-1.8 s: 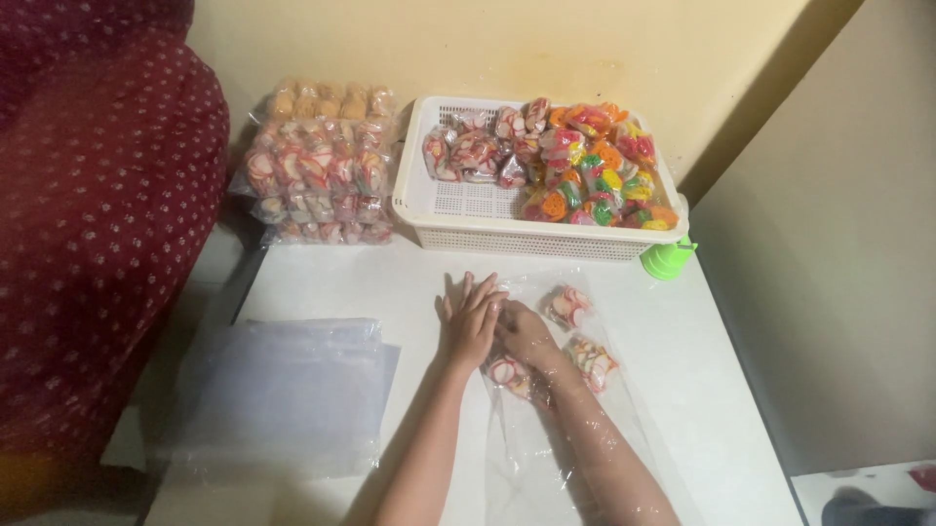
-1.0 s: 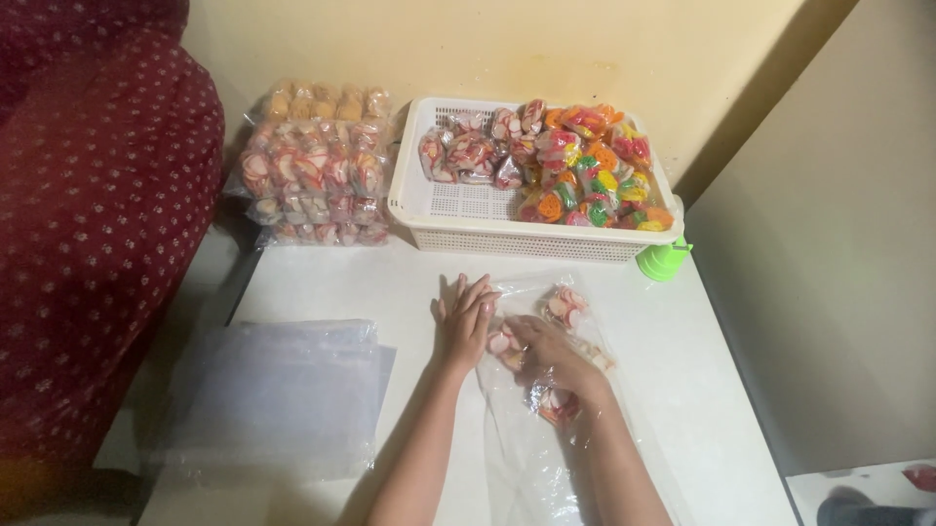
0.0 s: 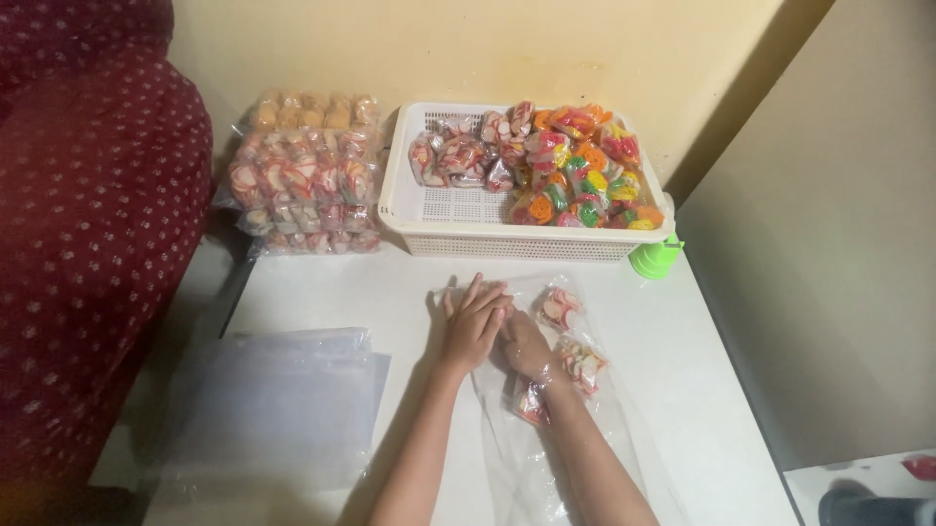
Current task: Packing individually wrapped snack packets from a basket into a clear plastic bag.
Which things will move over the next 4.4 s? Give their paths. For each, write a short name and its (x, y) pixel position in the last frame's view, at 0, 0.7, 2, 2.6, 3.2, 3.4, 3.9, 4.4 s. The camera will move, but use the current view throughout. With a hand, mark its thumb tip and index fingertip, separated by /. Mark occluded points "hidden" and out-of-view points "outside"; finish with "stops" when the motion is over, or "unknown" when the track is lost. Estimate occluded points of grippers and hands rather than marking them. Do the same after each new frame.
red and white snack packet: (557, 308) (557, 302) (515, 298) (519, 302) stops
red and white snack packet: (581, 365) (581, 365) (581, 365) (581, 365) (581, 357) (567, 342) (555, 315) (546, 306)
left hand: (500, 307)/(515, 301) (501, 304)/(508, 305) (505, 301)/(513, 297) (523, 298)/(533, 296) stops
right hand: (485, 323)/(489, 303) (508, 332)/(509, 317) (510, 328)/(529, 293) (506, 334)/(527, 291) (536, 393)/(555, 331) (544, 372)/(555, 323) (542, 322)/(560, 303) (541, 316)/(560, 293)

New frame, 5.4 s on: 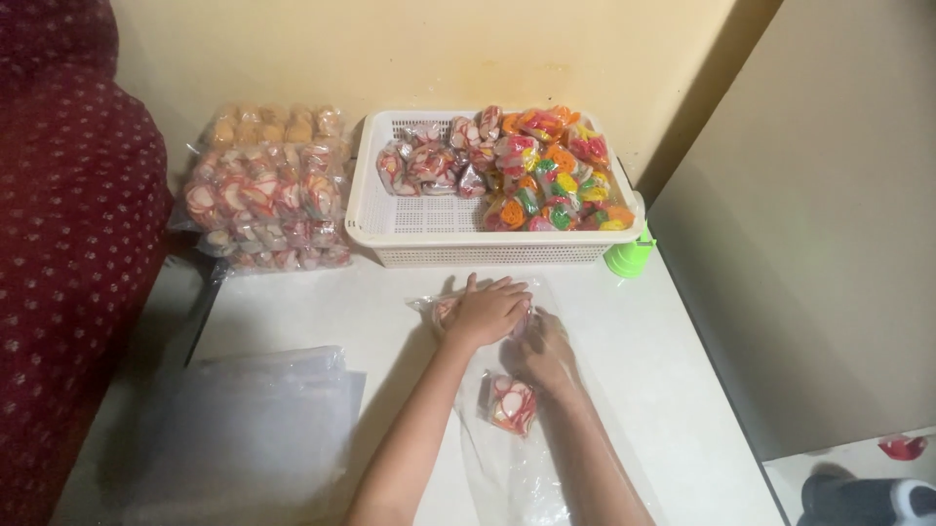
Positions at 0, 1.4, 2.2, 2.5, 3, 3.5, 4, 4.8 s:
red and white snack packet: (510, 403) (550, 329) (535, 298) stops
left hand: (527, 298)/(532, 296) (529, 305)/(535, 300) (526, 310)/(538, 293) (527, 310)/(537, 293) (526, 310)/(537, 293) (526, 309)/(536, 288) (452, 313)/(432, 289) (451, 313)/(457, 296)
right hand: (506, 331)/(525, 297) (525, 334)/(548, 310) (517, 325)/(541, 320) (515, 320)/(536, 321) (520, 314)/(537, 319) (522, 328)/(535, 322) (487, 337)/(495, 324) (461, 366)/(458, 358)

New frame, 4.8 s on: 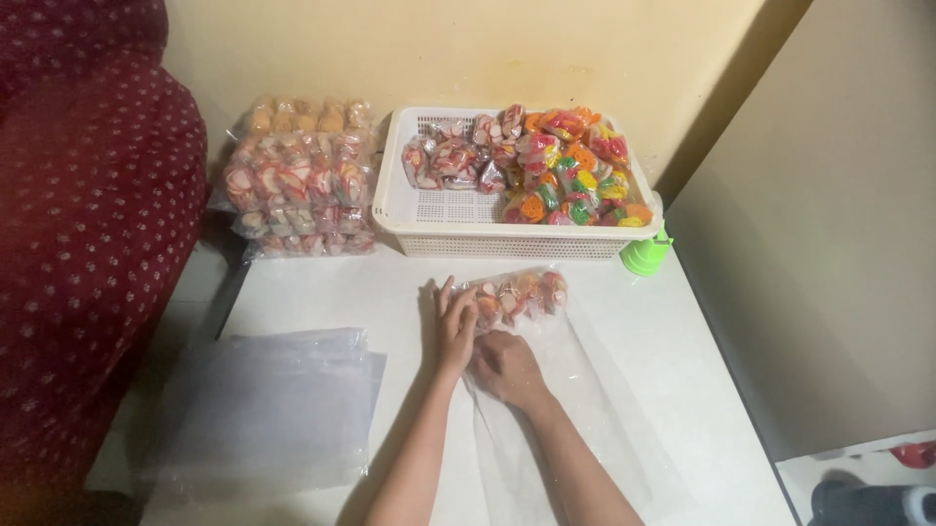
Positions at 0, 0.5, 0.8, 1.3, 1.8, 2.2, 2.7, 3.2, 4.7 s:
clear plastic bag: (551, 394) (545, 400) (546, 398) (549, 401) (543, 403) (545, 399) (547, 397) (555, 397) (528, 354)
red and white snack packet: (467, 302) hidden hidden hidden hidden hidden hidden hidden (408, 378)
red and white snack packet: (519, 297) (519, 297) (519, 297) (519, 297) (520, 298) (522, 296) (424, 321) stops
left hand: (473, 305)/(479, 289) (472, 306)/(480, 290) (469, 303)/(479, 288) (482, 309)/(483, 289) (484, 314)/(488, 295) (485, 312)/(488, 293) (490, 301)/(496, 290) (566, 317)/(572, 302) (472, 307)/(459, 287)
right hand: (481, 357)/(478, 349) (462, 426)/(474, 391) (471, 394)/(474, 382) (496, 379)/(481, 373) (503, 337)/(504, 328) (491, 343)/(490, 327) (545, 336)/(552, 319) (518, 317)/(556, 284) (659, 300)/(594, 310)

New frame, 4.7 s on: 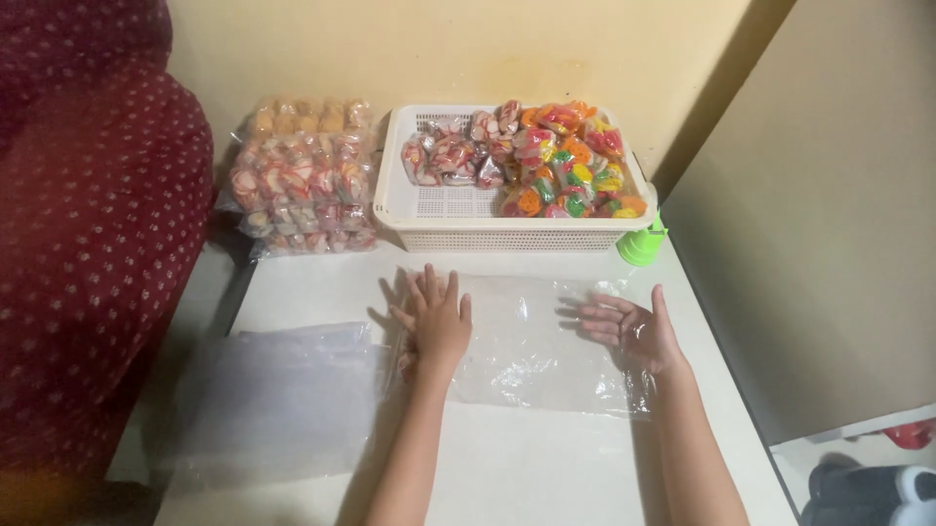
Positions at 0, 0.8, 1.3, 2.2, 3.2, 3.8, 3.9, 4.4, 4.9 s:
red and white snack packet: (409, 365) (435, 366) stops
left hand: (469, 296)/(456, 277) (528, 320)/(534, 301) (525, 318)/(528, 300) (505, 259)/(513, 257) (489, 139)/(490, 145) (492, 135)/(496, 144) (494, 132)/(497, 143) (486, 136)/(485, 144) (481, 129)/(485, 135)
right hand: (650, 285)/(589, 298) (609, 321)/(597, 322) (637, 347)/(617, 320) (592, 259)/(592, 254) (504, 145)/(499, 132) (503, 139)/(501, 137) (503, 139)/(501, 132) (504, 137)/(506, 129) (494, 143)/(501, 132)

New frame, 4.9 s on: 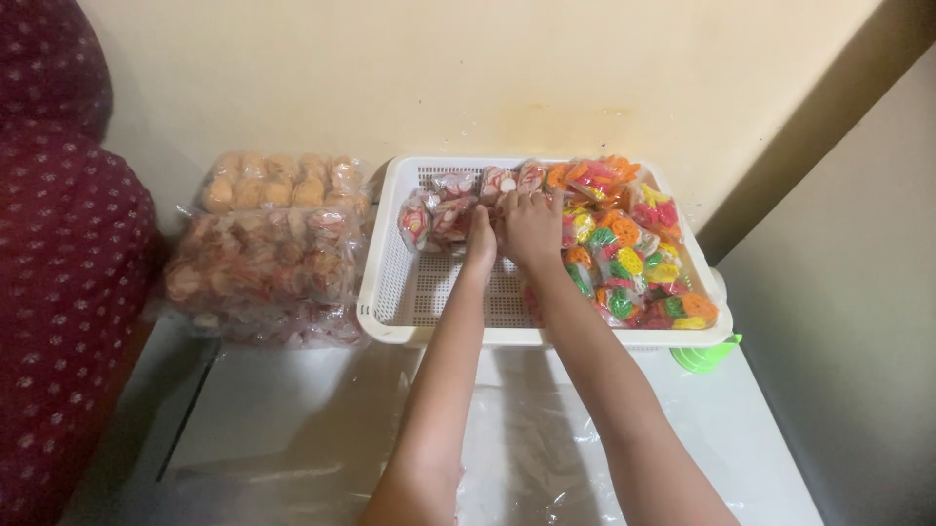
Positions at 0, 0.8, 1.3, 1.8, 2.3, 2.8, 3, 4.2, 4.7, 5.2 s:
clear plastic bag: (529, 456) (529, 456) (548, 465) (546, 462) (550, 455) (550, 459) stops
red and white snack packet: hidden (574, 233) (753, 440) (672, 448) (684, 445) (567, 446) (561, 444) (553, 453) stops
red and white snack packet: (504, 235) (504, 235) (504, 235) (504, 235) (504, 235) (504, 235) (504, 235) (486, 222) (487, 228) (492, 228)
left hand: (486, 203)/(492, 205) (543, 272)/(549, 252) outside/(612, 479) outside/(589, 488) outside/(594, 485) outside/(595, 488) outside/(597, 488) (481, 258)/(485, 237) (480, 265)/(482, 251) (489, 270)/(491, 258)
right hand: (503, 220)/(512, 208) (580, 258)/(609, 231) (791, 498)/(823, 491) (711, 491)/(718, 473) (719, 501)/(733, 473) outside/(673, 508) (714, 506)/(703, 485) (494, 254)/(481, 227) (504, 248)/(498, 240) (507, 245)/(503, 244)

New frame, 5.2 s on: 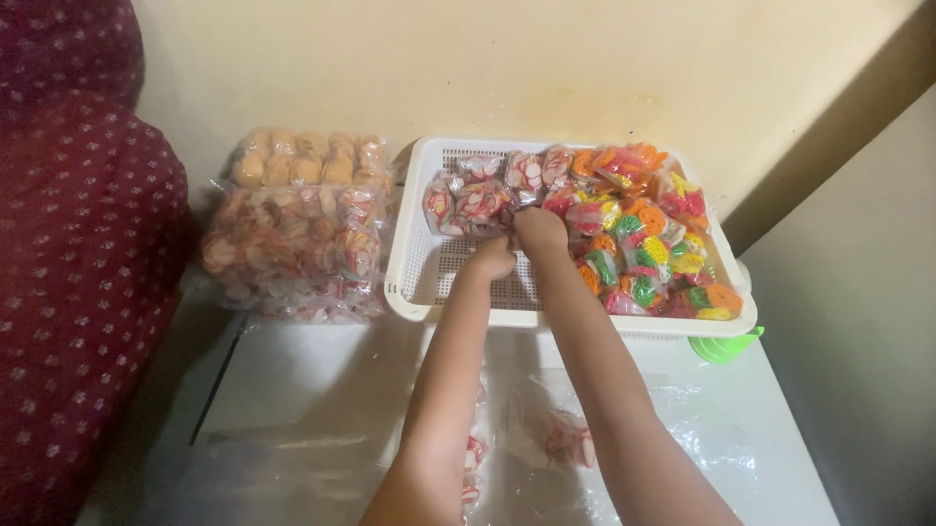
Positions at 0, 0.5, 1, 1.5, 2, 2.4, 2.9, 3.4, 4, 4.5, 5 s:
clear plastic bag: (573, 447) (573, 447) (573, 447) (573, 448) (560, 434) (562, 444) (570, 437) (561, 446) stops
red and white snack packet: (567, 440) (567, 440) (567, 440) hidden hidden hidden (598, 438) (571, 431) stops
red and white snack packet: (515, 216) (522, 237) (643, 395) (769, 468) (645, 466) (624, 473) (628, 471) (609, 462) stops
left hand: (514, 258)/(515, 247) (514, 264)/(523, 245) (684, 458)/(673, 400) outside/(667, 489) (641, 523)/(644, 491) outside/(648, 500) outside/(641, 491) (622, 471)/(626, 447) (463, 213)/(467, 206) (462, 208)/(440, 217) (533, 242)/(529, 237)
right hand: (531, 234)/(526, 233) (527, 250)/(523, 246) (667, 410)/(662, 383) (820, 507)/(829, 497) (698, 495)/(696, 477) outside/(681, 508) (764, 512)/(750, 510) (765, 456)/(756, 452) (478, 242)/(482, 208) (483, 256)/(479, 216) (528, 261)/(527, 231)

